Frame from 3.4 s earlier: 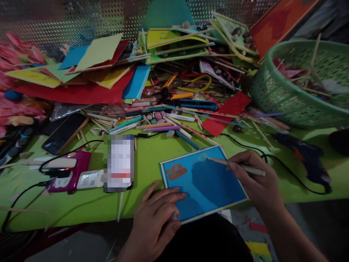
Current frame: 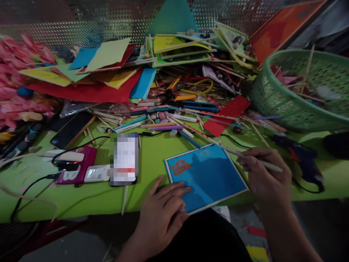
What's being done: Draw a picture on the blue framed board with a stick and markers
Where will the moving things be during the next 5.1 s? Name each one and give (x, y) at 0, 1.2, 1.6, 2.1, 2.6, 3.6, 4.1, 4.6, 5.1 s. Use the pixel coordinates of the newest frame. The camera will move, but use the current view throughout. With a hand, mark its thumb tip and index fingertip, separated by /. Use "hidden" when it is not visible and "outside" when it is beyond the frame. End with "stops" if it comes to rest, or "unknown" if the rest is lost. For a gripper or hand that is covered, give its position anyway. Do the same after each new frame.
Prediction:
white marker pen: (254, 159) (223, 164) (222, 165) (222, 165) (223, 164) (222, 165) (222, 165) (220, 165) (219, 166)
left hand: (186, 212)/(185, 211) (177, 212)/(178, 210) stops
right hand: (245, 158)/(245, 155) (218, 162)/(220, 163) (217, 162)/(219, 164) (218, 163)/(219, 165) (218, 161)/(219, 164) (218, 164)/(219, 165) (217, 163)/(218, 165) (217, 163)/(217, 165) (216, 166)/(216, 166)

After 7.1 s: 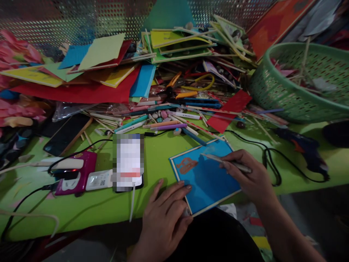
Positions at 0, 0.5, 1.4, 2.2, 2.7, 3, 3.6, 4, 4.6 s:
white marker pen: (227, 162) (228, 164) (229, 164) (238, 165) stops
right hand: (224, 162)/(223, 162) (224, 163)/(225, 164) (225, 163)/(226, 165) (235, 164)/(233, 165) (233, 163)/(231, 164) (233, 163)/(231, 164) (232, 164)/(231, 164) stops

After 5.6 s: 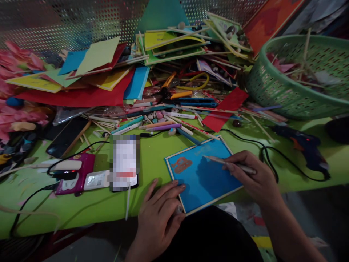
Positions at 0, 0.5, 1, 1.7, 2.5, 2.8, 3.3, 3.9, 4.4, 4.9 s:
white marker pen: (230, 164) (230, 165) (231, 166) (234, 163) (232, 164) (233, 163) (231, 164) (235, 162) (239, 159) (241, 160)

